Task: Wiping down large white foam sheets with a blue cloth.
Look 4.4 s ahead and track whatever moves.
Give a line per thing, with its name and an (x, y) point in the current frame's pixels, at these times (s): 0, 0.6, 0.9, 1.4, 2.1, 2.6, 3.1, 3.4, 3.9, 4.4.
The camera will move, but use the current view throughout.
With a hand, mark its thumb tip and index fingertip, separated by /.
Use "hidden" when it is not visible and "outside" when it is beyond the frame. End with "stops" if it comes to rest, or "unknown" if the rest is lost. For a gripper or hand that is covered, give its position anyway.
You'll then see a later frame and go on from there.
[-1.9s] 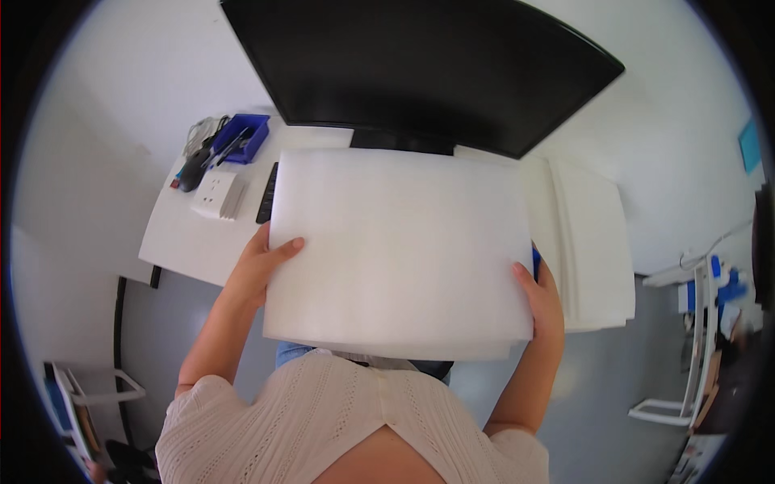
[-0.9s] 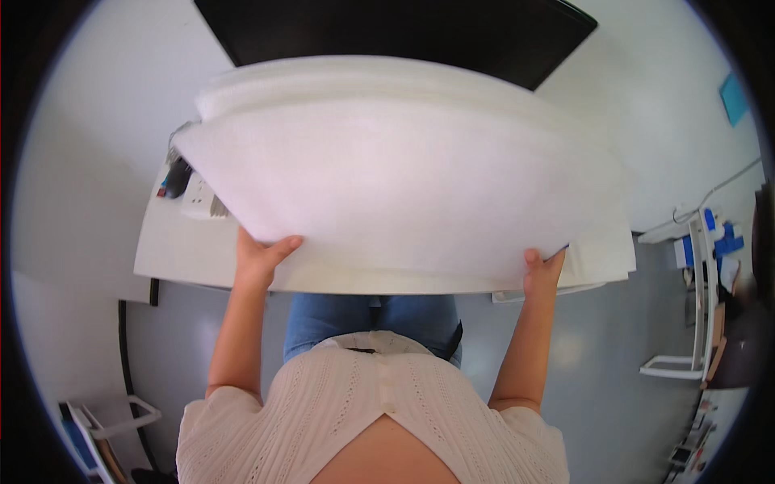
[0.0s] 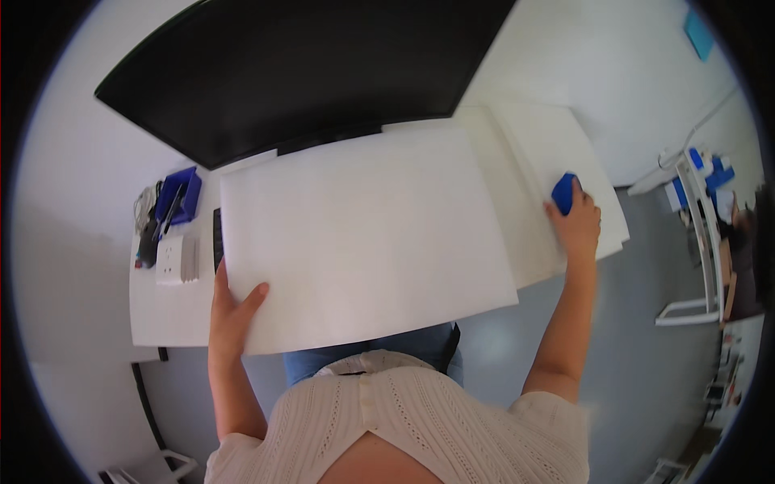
stack of white foam sheets: (363, 236) (255, 336) stops
single white foam sheet: (563, 163) (552, 174) (579, 235) (303, 256) (364, 227) (360, 235) (360, 231) (365, 224) (359, 236) (361, 235)
blue cloth: (564, 194) (627, 201) (666, 312) (480, 272) (258, 306) (460, 281) (539, 224) (260, 292) (477, 214) (536, 211)
left hand: (261, 287)/(230, 257) (274, 308)/(276, 294) (272, 296)/(277, 284) (233, 245)/(255, 218) (242, 266)/(243, 228) (233, 270)/(230, 231) (253, 268)/(252, 228) (237, 254)/(243, 231) (229, 262)/(238, 234) (228, 248)/(251, 231)
right hand: (555, 202)/(582, 178) (623, 217)/(627, 183) (661, 332)/(675, 299) (473, 295)/(453, 298) (263, 354)/(241, 343) (461, 314)/(437, 296) (528, 237)/(527, 208) (261, 341)/(238, 330) (479, 238)/(467, 210) (533, 215)/(530, 184)

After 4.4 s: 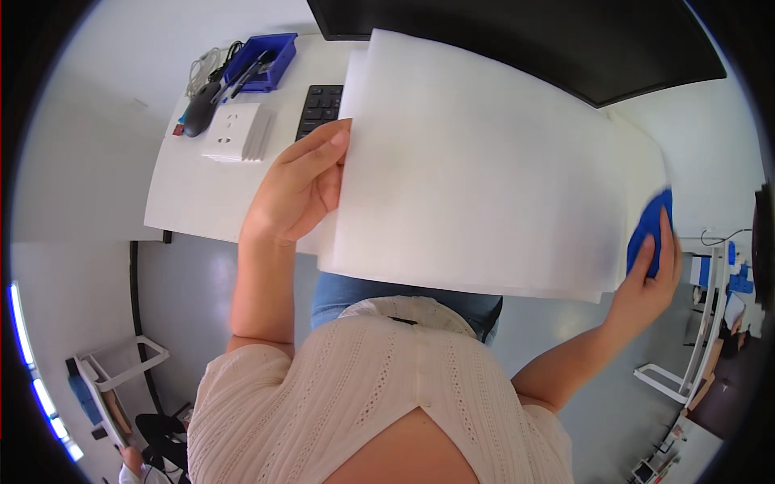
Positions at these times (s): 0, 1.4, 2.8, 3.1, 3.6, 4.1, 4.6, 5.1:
single white foam sheet: (478, 175) (481, 175) (457, 180) (474, 212) (480, 189) (489, 190) (484, 188) (478, 187)
blue cloth: (650, 234) (635, 134) (459, 69) (395, 87) (586, 115) (636, 153) (588, 132) (591, 284)
left hand: (337, 133)/(366, 124) (353, 157)/(363, 128) (382, 172)/(377, 122) (378, 171)/(370, 129) (364, 169)/(358, 125) (346, 178)/(355, 131) (358, 172)/(354, 137) (357, 166)/(355, 133)
right hand: (647, 235)/(655, 209) (631, 158)/(628, 125) (495, 100)/(468, 68) (380, 113)/(350, 85) (576, 127)/(576, 96) (640, 148)/(635, 132) (598, 158)/(585, 133) (596, 314)/(585, 293)

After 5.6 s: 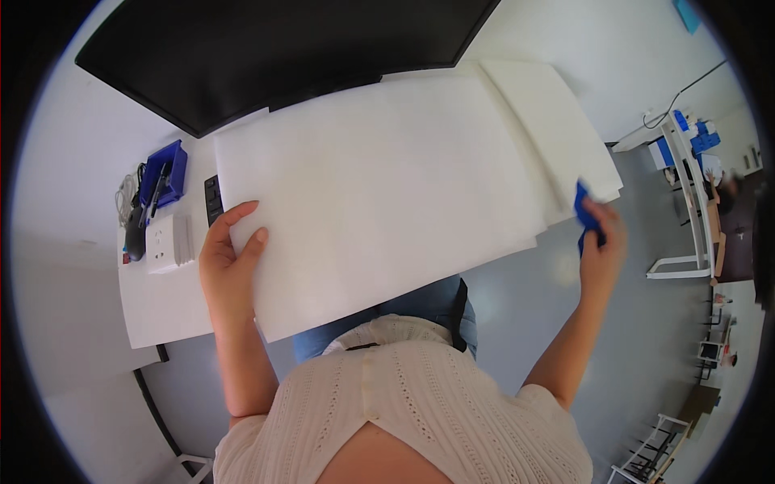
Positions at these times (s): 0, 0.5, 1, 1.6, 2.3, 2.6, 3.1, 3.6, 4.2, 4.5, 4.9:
single white foam sheet: (375, 200) (367, 195) (367, 200) (365, 194) (344, 201) (339, 221) (339, 207) (361, 205) (350, 215) (362, 194) (343, 210)
blue cloth: (587, 218) (412, 81) (439, 231) (545, 308) (337, 90) (234, 140) (282, 107) (273, 164) (257, 149) (269, 216) (358, 112)
left hand: (262, 233)/(252, 205) (266, 234)/(255, 207) (263, 231)/(252, 205) (270, 227)/(260, 200) (276, 230)/(268, 204) (281, 231)/(270, 200) (277, 227)/(233, 187) (273, 230)/(236, 195) (215, 213)/(240, 196) (201, 216)/(237, 196) (249, 220)/(240, 192)
right hand: (591, 231)/(585, 202) (425, 90)/(402, 65) (469, 249)/(423, 244) (573, 300)/(537, 290) (351, 92)/(329, 74) (254, 136)/(227, 125) (294, 112)/(265, 102) (300, 166)/(266, 179) (277, 155)/(247, 143) (297, 221)/(262, 235) (378, 130)/(348, 122)

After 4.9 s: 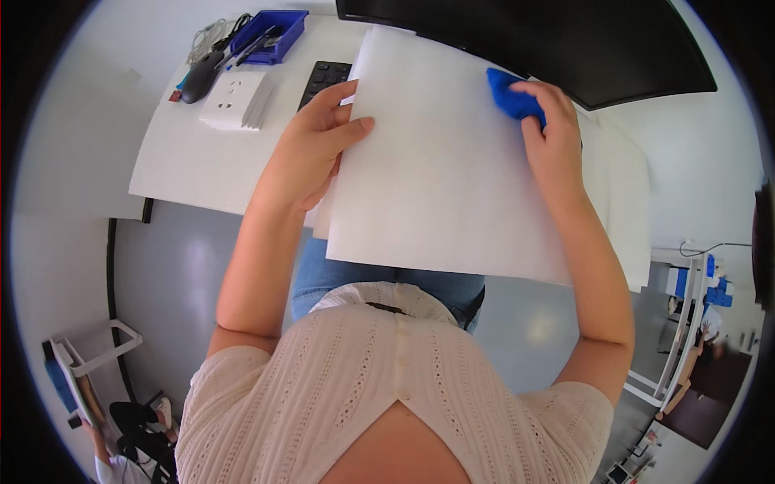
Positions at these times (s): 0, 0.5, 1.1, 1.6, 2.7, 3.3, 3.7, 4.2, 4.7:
single white foam sheet: (460, 169) (477, 173) (478, 165) (471, 168) (471, 174) (459, 172) (477, 182) (474, 169) (476, 168)
blue cloth: (518, 99) (384, 132) (472, 258) (616, 316) (596, 244) (581, 183) (431, 148) (606, 185) (401, 119)
left hand: (368, 122)/(363, 92) (324, 66)/(372, 88) (365, 124)/(373, 92) (357, 124)/(362, 93) (351, 128)/(355, 95) (339, 93)/(369, 101) (348, 114)/(363, 101) (360, 125)/(362, 107) (368, 160)/(360, 101)
right hand: (523, 124)/(506, 101) (402, 160)/(372, 130) (462, 302)/(455, 303) (622, 328)/(627, 310) (594, 268)/(601, 237) (568, 228)/(575, 191) (413, 205)/(387, 177) (614, 208)/(610, 178) (394, 158)/(361, 131)

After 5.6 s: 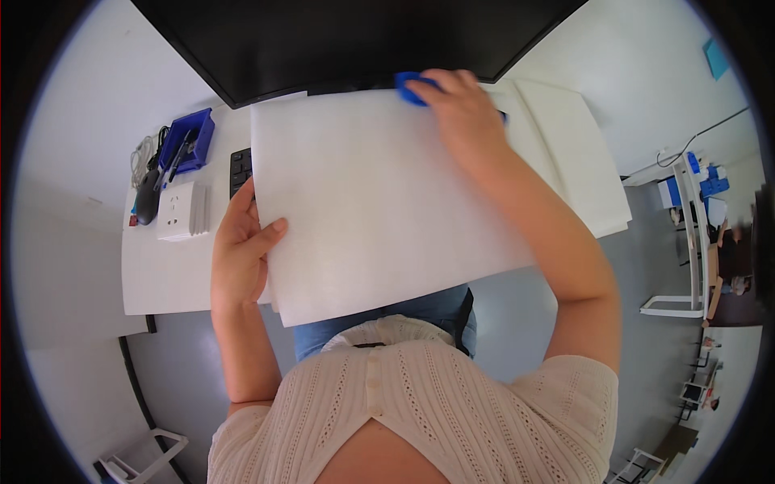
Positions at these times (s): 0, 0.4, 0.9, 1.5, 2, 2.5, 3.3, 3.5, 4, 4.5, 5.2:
single white foam sheet: (387, 200) (402, 194) (407, 116) (413, 192) (404, 193) (392, 191) (404, 195) stops
blue cloth: (426, 91) (538, 137) (595, 249) (604, 252) (555, 224) (544, 203) (302, 125) (429, 93) (490, 94) (523, 219) (527, 202)
left hand: (282, 226)/(263, 177) (280, 228)/(265, 178) (229, 191)/(211, 123) (268, 197)/(277, 210) (264, 197)/(278, 214) (254, 209)/(274, 213) (331, 267)/(332, 238) (325, 269)/(330, 237) (349, 284)/(363, 224) (362, 272)/(375, 211) (342, 267)/(353, 205)
right hand: (435, 111)/(417, 86) (547, 135)/(536, 114) (606, 226)/(615, 203) (612, 248)/(622, 227) (558, 223)/(559, 195) (562, 225)/(550, 192) (326, 135)/(289, 141) (461, 113)/(424, 98) (511, 102)/(487, 82) (546, 248)/(518, 235) (526, 231)/(512, 206)

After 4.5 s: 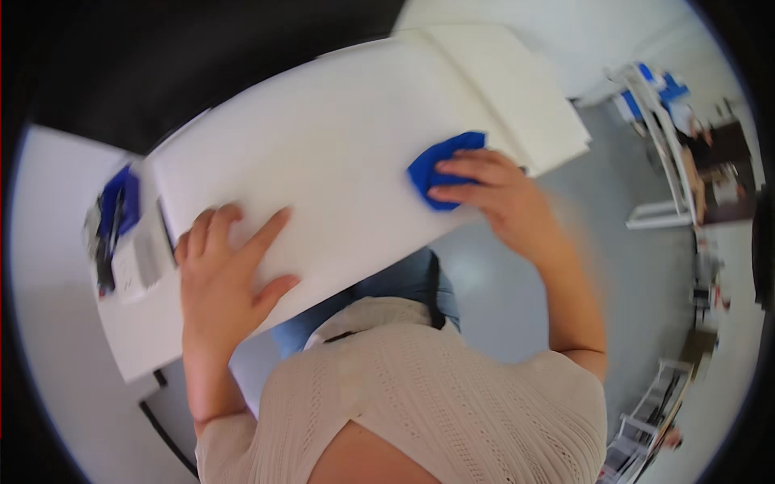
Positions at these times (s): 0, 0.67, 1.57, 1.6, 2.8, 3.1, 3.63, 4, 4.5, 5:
stack of white foam sheets: hidden hidden hidden hidden (314, 188) (354, 184) (561, 112) (521, 95) (517, 88) (521, 70)
single white foam sheet: (333, 175) (333, 175) (296, 190) (292, 186) (314, 185) (353, 182) (566, 106) (524, 90) (522, 87) (524, 69)
blue cloth: (446, 171) (443, 152) (390, 106) (365, 93) (481, 198) (534, 243) (589, 232) (554, 201) (585, 228) (430, 52)
left hand: (292, 280)/(282, 217) (276, 280)/(263, 218) (186, 235)/(165, 199) (191, 233)/(168, 197) (187, 248)/(205, 242) (221, 240)/(209, 219) (522, 12)/(504, 10) (468, 15)/(463, 6) (473, 19)/(473, 19) (349, 242)/(359, 208)
right hand: (484, 194)/(445, 190) (453, 183)/(425, 161) (426, 103)/(388, 76) (390, 84)/(355, 59) (437, 122)/(435, 130) (517, 159)/(494, 154) (626, 185)/(604, 179) (576, 153)/(558, 156) (583, 211)/(573, 202) (424, 65)/(422, 39)

